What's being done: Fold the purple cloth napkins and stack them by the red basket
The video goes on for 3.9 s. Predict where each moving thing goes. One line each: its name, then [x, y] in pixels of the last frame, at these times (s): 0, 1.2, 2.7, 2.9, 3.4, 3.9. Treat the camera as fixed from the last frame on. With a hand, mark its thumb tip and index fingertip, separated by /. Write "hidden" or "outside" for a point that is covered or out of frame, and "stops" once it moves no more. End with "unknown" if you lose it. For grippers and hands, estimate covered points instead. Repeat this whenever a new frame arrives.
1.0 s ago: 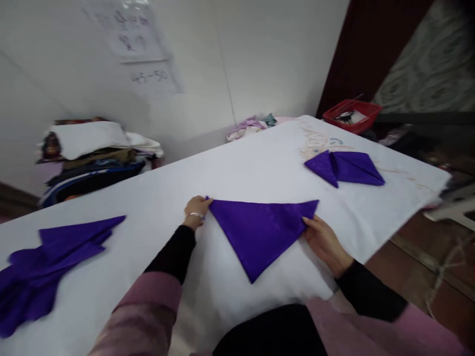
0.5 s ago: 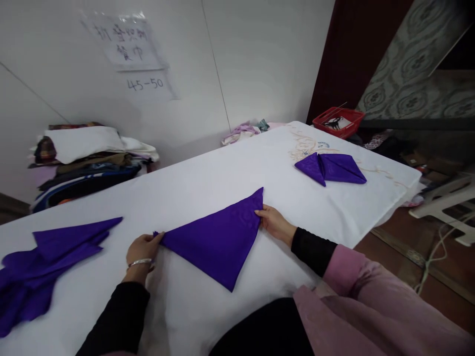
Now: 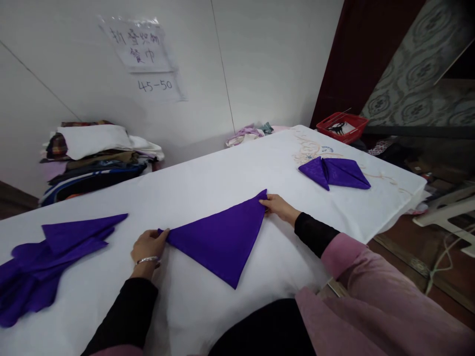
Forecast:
left hand: [169, 228]/[161, 231] [254, 198]/[254, 192] [262, 208]/[263, 197] [265, 223]/[265, 208] stops
right hand: [258, 202]/[259, 204] [263, 192]/[262, 188] [266, 190]/[265, 191] stops

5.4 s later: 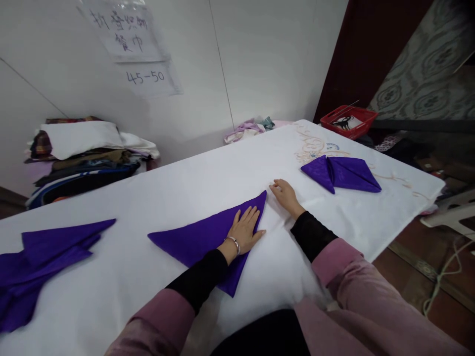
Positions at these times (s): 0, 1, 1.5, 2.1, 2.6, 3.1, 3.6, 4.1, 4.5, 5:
left hand: [264, 230]/[260, 212] [258, 229]/[260, 213] [261, 231]/[262, 216] [259, 234]/[260, 217] [261, 235]/[260, 218] [253, 282]/[248, 249] [245, 316]/[240, 275] [261, 285]/[248, 250] [269, 288]/[256, 251] [268, 284]/[256, 249]
right hand: [269, 186]/[268, 188] [262, 194]/[263, 196] [265, 193]/[258, 184] [241, 221]/[239, 205] [244, 217]/[244, 202] unknown

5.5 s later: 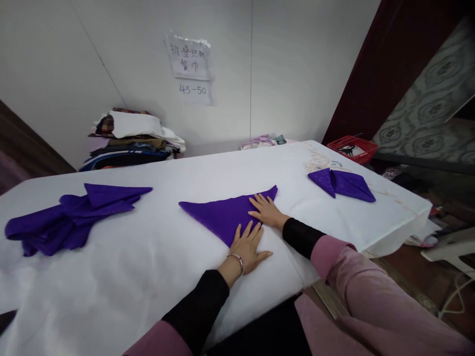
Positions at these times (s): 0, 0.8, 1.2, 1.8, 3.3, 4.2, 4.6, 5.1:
purple cloth napkin: [231, 215] [231, 215] [231, 215] [231, 215] [232, 215] [239, 217] stops
right hand: [249, 213]/[250, 198] [262, 192]/[265, 184] [259, 192]/[262, 182] [252, 207]/[253, 194] [272, 188]/[275, 192] [275, 191]/[278, 192] stops

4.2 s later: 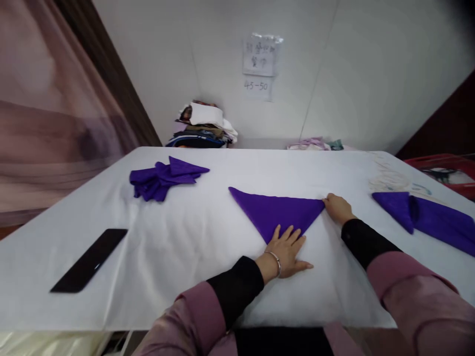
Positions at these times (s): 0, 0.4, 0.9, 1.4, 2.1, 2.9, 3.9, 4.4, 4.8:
purple cloth napkin: [278, 215] [280, 218] [280, 217] [279, 218] [283, 243] [276, 241] [280, 239] stops
right hand: [324, 199]/[326, 202] [323, 199]/[326, 202] [323, 200]/[326, 203] [323, 199]/[327, 202] [306, 191]/[308, 193] [306, 192]/[308, 191] [289, 211]/[287, 197] [288, 201]/[290, 191] [288, 199]/[290, 188]

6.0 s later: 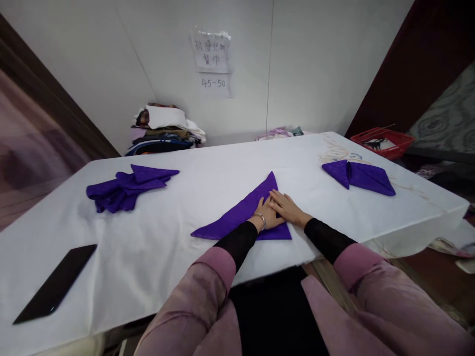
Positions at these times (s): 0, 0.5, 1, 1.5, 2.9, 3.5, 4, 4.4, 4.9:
purple cloth napkin: [252, 215] [252, 215] [254, 218] [254, 218] [255, 218] [255, 214] [252, 168] [245, 208] [245, 219]
left hand: [287, 220]/[283, 196] [231, 235]/[225, 219] [207, 228]/[205, 221] [203, 227]/[204, 229] [206, 232]/[202, 237] [205, 234]/[206, 224] [202, 194]/[207, 193] [198, 197]/[204, 196] [227, 238]/[243, 224]
right hand: [270, 204]/[269, 193] [268, 210]/[269, 196] [273, 189]/[274, 182] [271, 176]/[273, 181] [272, 176]/[272, 177] [271, 169]/[271, 167] [289, 121]/[287, 115] [288, 227]/[278, 218] [283, 255]/[266, 248]

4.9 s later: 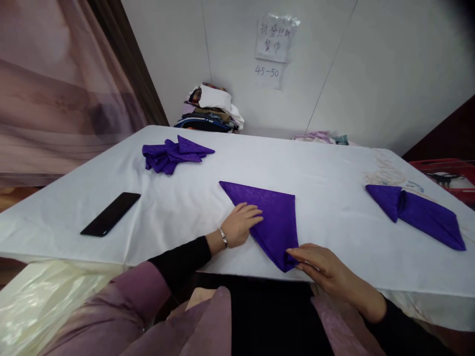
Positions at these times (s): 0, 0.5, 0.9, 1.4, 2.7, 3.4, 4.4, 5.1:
purple cloth napkin: [271, 216] [257, 215] [253, 210] [252, 209] [250, 205] stops
left hand: [245, 227]/[263, 218] [260, 254]/[266, 229] [253, 241]/[242, 210] [227, 205]/[223, 193] [222, 183]/[217, 183] [219, 187]/[218, 183] [224, 188]/[223, 182] [224, 189]/[225, 183]
right hand: [301, 265]/[287, 252] [267, 211]/[256, 202] [235, 191]/[228, 185] [232, 188]/[228, 183] [290, 204]/[284, 194] [287, 198]/[284, 194] stops

